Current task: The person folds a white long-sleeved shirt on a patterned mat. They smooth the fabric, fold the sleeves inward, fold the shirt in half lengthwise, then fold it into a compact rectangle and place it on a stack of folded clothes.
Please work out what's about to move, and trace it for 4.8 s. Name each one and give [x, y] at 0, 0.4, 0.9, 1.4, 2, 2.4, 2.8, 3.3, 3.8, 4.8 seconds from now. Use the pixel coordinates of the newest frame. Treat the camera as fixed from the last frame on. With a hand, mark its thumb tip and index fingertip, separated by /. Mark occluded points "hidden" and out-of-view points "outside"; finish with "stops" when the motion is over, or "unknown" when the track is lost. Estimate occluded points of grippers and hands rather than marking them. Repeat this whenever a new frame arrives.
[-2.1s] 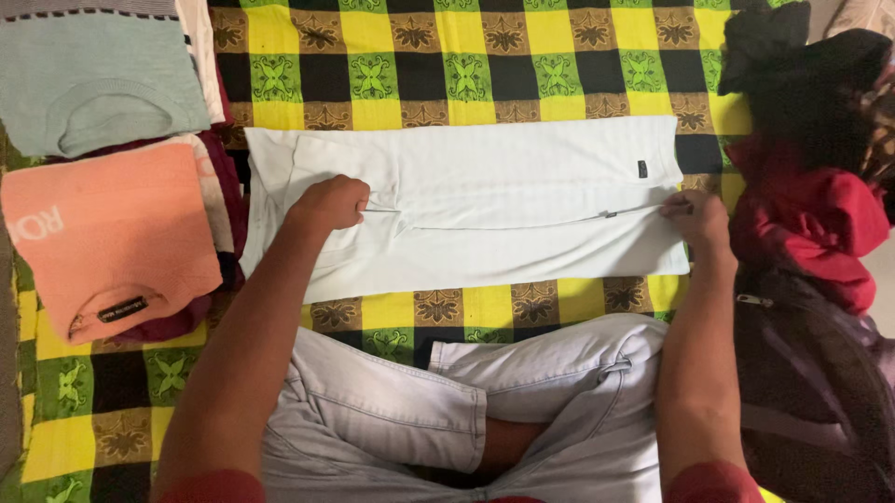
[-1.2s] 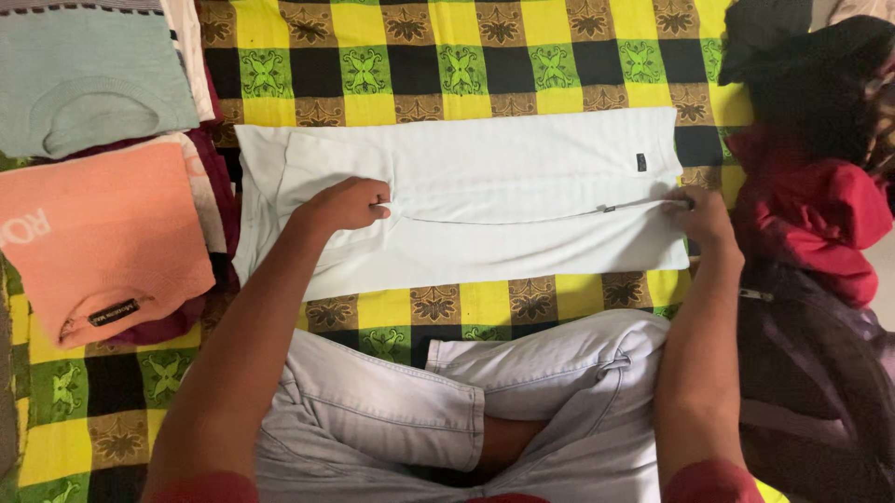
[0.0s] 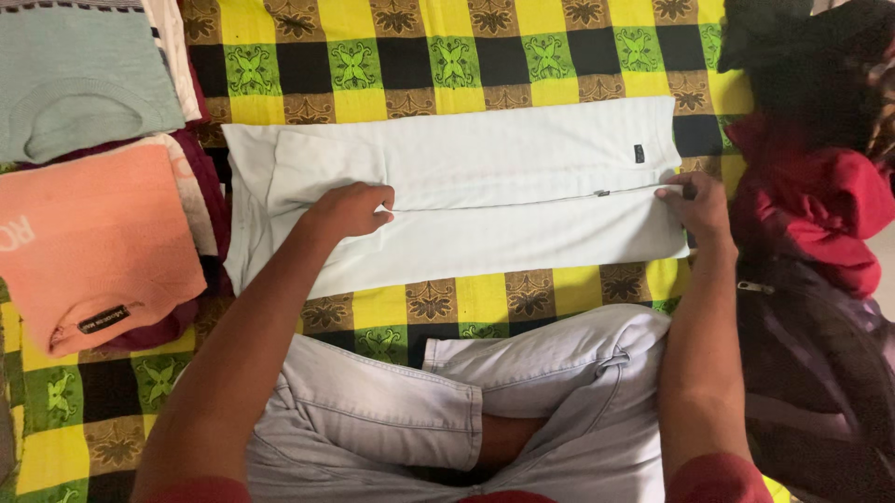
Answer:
white long-sleeved shirt: [459, 196] [447, 197] [442, 199] [442, 199] [447, 206] [450, 208] [464, 199] [490, 205] [468, 221] [419, 200]
left hand: [392, 220]/[385, 209] [407, 203]/[389, 153] [401, 200]/[391, 167] [402, 198]/[392, 166] [471, 164]/[464, 146] [635, 128]/[663, 111] [627, 127]/[650, 119] [640, 111]/[644, 118] [561, 112]/[576, 121] [477, 123]/[459, 119]
right hand: [659, 195]/[670, 183] [680, 166]/[695, 160] [667, 175]/[667, 166] [674, 194]/[684, 209] [658, 245]/[665, 257] [644, 250]/[656, 259] [646, 246]/[658, 247] [660, 251]/[668, 252] [618, 253]/[625, 240] [487, 261]/[482, 255]

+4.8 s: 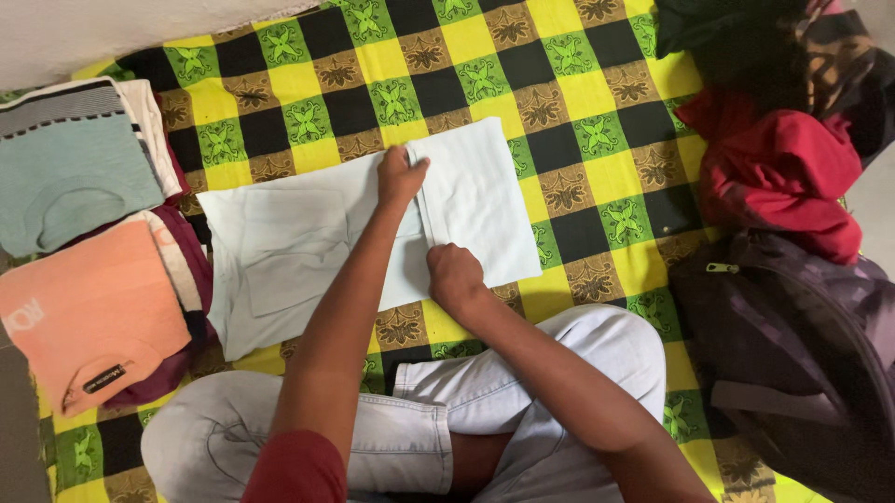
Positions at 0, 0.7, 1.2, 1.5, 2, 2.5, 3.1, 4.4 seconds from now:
white long-sleeved shirt: [371, 233] [369, 232] [354, 241] [354, 241] [354, 241] [354, 241] [367, 231] [364, 240]
left hand: [426, 156]/[412, 155] [412, 169]/[389, 150] [460, 212]/[444, 179] [450, 232]/[433, 197] [443, 241]/[429, 207] stops
right hand: [445, 278]/[441, 273] [437, 294]/[433, 289] [518, 230]/[515, 226] [450, 228]/[469, 187] [453, 186]/[475, 151] [516, 137]/[508, 112] [503, 122]/[498, 123] [500, 148]/[529, 142]

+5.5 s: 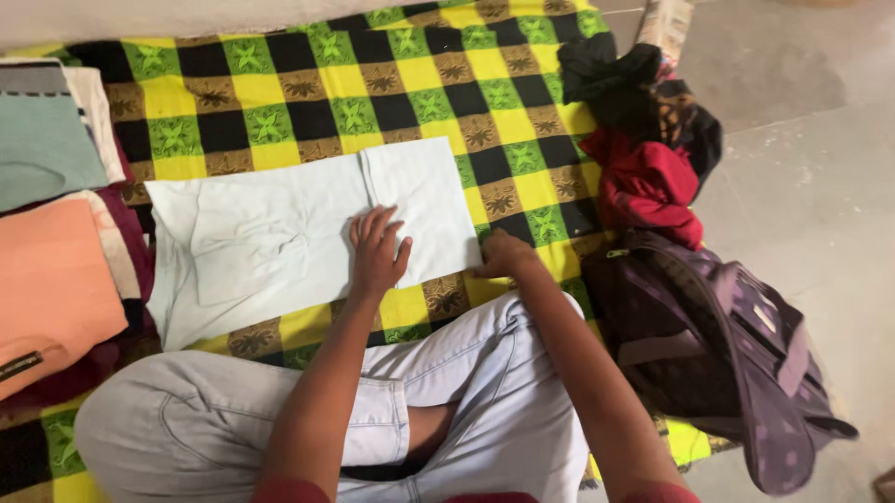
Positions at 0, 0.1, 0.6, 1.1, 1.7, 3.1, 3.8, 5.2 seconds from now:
left hand: [410, 241]/[402, 225] [428, 254]/[422, 234] [438, 283]/[446, 267] [435, 288]/[447, 270] [441, 281]/[433, 244] [425, 262]/[409, 229] [425, 291]/[398, 249] [418, 277]/[403, 241]
right hand: [470, 276]/[491, 265] [466, 276]/[488, 258] [477, 274]/[492, 270] [483, 273]/[494, 270] [497, 237]/[505, 242] [502, 255]/[507, 245] [478, 230]/[481, 229] [510, 222]/[516, 225]

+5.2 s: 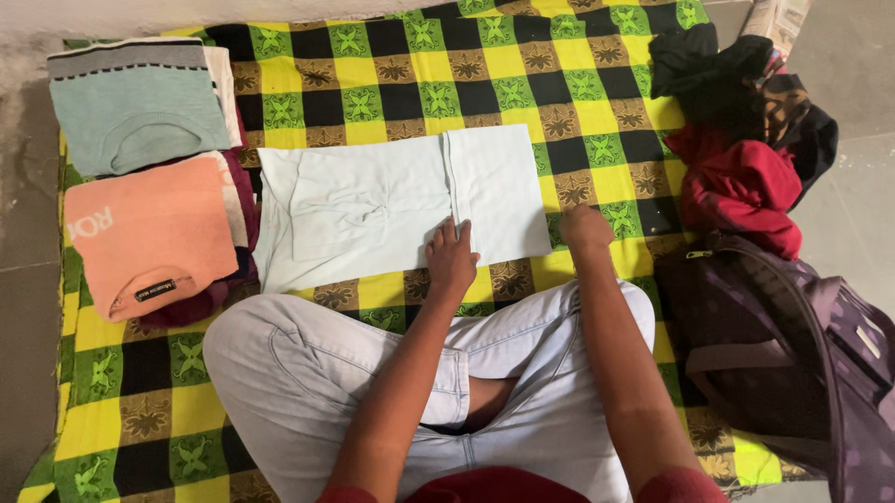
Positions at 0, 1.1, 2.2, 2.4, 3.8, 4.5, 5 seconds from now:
right hand: [571, 213]/[578, 217] [478, 238]/[472, 228] [565, 199]/[575, 206] [570, 206]/[581, 194] [564, 187]/[570, 194] [498, 227]/[495, 221] [504, 223]/[503, 220]

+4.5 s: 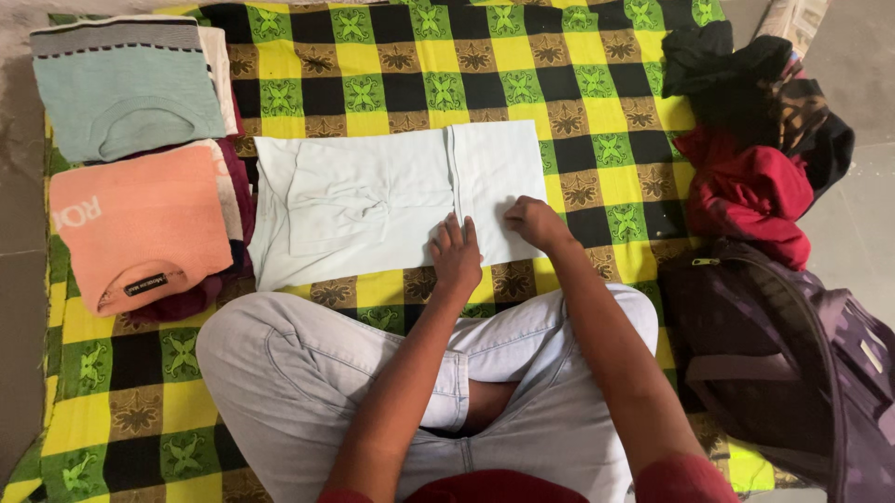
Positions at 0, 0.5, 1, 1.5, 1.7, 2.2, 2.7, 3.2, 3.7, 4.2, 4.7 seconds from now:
white long-sleeved shirt: [400, 201] [400, 201] [400, 201] [400, 201] [400, 201] [400, 201] [400, 201] [407, 220] [408, 216] [418, 213] [434, 214]
left hand: [480, 256]/[466, 219] [480, 257]/[466, 219] [480, 257]/[465, 219] [480, 256]/[465, 219] [480, 257]/[464, 219] [462, 228]/[444, 202] [292, 243]/[273, 232] [298, 255]/[278, 257] [299, 251]/[277, 265] [297, 251]/[284, 256] [317, 246]/[300, 241]
right hand: [509, 224]/[506, 218] [514, 220]/[514, 217] [535, 210]/[535, 203] [496, 234]/[492, 226] [517, 218]/[516, 202] [552, 228]/[565, 232] [550, 256]/[572, 262] [545, 212]/[561, 222] [530, 205]/[541, 173] [553, 209]/[558, 172] [574, 214]/[586, 179]

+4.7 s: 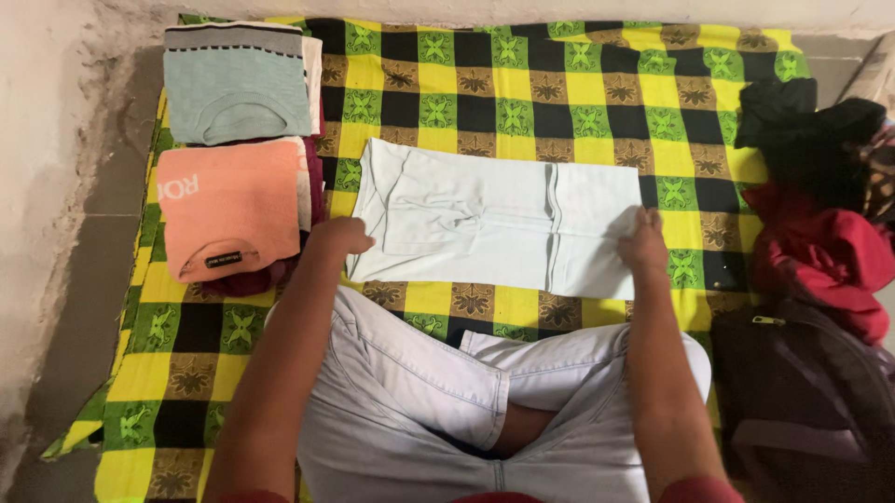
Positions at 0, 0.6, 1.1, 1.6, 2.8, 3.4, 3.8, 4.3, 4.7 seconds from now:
white long-sleeved shirt: [498, 224] [482, 222] [475, 227] [479, 224] [480, 216] [470, 219] [467, 218] [452, 216] [451, 210]
left hand: [373, 242]/[358, 236] [395, 232]/[382, 233] [395, 218]/[389, 222] [365, 217]/[363, 217] [358, 238]/[358, 236] [362, 225]/[364, 229] [363, 228]/[363, 231] [367, 222]/[366, 221] [372, 226]/[374, 233]
right hand: [624, 240]/[641, 207] [459, 251]/[473, 254] [460, 241]/[462, 237] [463, 244]/[463, 233] [425, 297]/[408, 277] [420, 226]/[423, 223] [401, 235]/[407, 225] [425, 189]/[433, 192] [422, 193]/[427, 192]

